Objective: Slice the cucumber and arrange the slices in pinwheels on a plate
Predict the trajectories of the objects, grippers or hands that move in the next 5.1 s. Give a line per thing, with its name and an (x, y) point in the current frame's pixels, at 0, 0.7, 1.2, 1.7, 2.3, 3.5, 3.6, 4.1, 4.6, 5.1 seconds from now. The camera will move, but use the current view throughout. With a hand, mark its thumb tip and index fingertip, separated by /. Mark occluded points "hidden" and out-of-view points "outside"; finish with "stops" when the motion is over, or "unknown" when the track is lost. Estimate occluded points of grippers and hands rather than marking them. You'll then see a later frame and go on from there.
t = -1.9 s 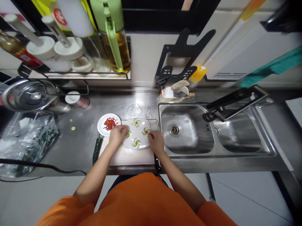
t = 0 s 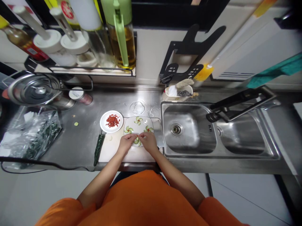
left hand: (137, 135)/(138, 136) (137, 141)/(137, 142) (136, 141)/(136, 144) (137, 141)/(137, 143) (136, 141)/(137, 143) (136, 143)/(139, 143) (136, 143)/(139, 143) (137, 143)/(138, 143) (136, 143)/(138, 142) (137, 143)/(139, 141)

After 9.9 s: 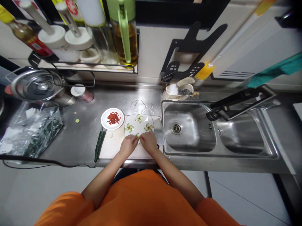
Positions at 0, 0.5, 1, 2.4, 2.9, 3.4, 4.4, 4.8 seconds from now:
left hand: (137, 139)/(138, 140) (137, 139)/(138, 140) (137, 139)/(138, 140) (137, 139)/(139, 139) (137, 139)/(139, 139) (136, 140)/(138, 139) (126, 136)/(125, 134) (129, 136)/(128, 134)
right hand: (141, 137)/(141, 139) (140, 136)/(140, 138) (141, 137)/(140, 138) (141, 137)/(141, 138) (141, 137)/(141, 138) (142, 137)/(142, 138) (155, 135)/(154, 132) (155, 135)/(153, 132)

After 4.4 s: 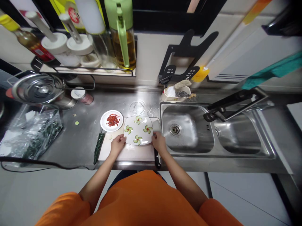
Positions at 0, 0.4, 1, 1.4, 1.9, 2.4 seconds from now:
white plate with cucumber pinwheels: (138, 131) (138, 130) (138, 131) (136, 131) (134, 133) (133, 134)
left hand: (125, 137)/(125, 135) (128, 137)/(127, 135) (127, 137)/(126, 136) (124, 137)/(124, 135) (122, 139)/(121, 137) (120, 141)/(120, 137)
right hand: (154, 137)/(152, 133) (154, 137)/(152, 133) (153, 137)/(151, 134) (150, 136)/(151, 134) (143, 138)/(146, 132) (141, 141)/(144, 135)

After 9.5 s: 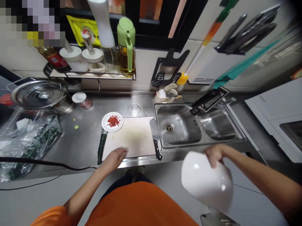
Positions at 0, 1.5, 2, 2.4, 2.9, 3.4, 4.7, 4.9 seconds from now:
empty white plate: (207, 182) (139, 108) stops
dark green cucumber: (101, 148) (101, 148) (102, 145) (111, 141) (131, 142) stops
black-handled kitchen knife: (155, 137) (155, 137) (155, 137) (155, 131) (152, 133) (143, 134) stops
left hand: (125, 153)/(127, 152) (123, 142)/(126, 141) (106, 141)/(99, 140) (116, 140)/(113, 136) (135, 139)/(136, 135) (137, 138)/(138, 133) (138, 138)/(140, 135) (138, 138)/(139, 135)
right hand: (210, 164)/(204, 159) (142, 110)/(144, 110) (148, 117)/(152, 115) (154, 141)/(154, 137) (157, 143)/(153, 134) (150, 145)/(145, 137) (154, 144)/(150, 143) (155, 145)/(150, 143)

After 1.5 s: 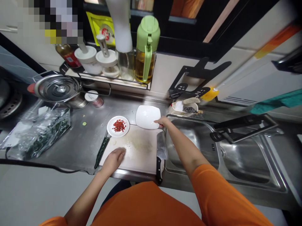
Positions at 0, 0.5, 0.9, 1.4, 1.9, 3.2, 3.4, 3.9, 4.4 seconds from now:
dark green cucumber: (102, 152) (103, 149) (111, 148) (132, 153) stops
black-handled kitchen knife: (160, 155) (160, 155) (160, 148) (157, 151) (146, 149) stops
left hand: (123, 153)/(126, 152) (107, 146)/(101, 143) (116, 148)/(115, 143) (136, 152)/(138, 147) (138, 152)/(141, 146) (140, 152)/(142, 149) stops
right hand: (151, 120)/(153, 120) (155, 130)/(162, 128) (157, 160)/(158, 154) (159, 165)/(157, 153) (151, 165)/(148, 154) (156, 167)/(151, 163) stops

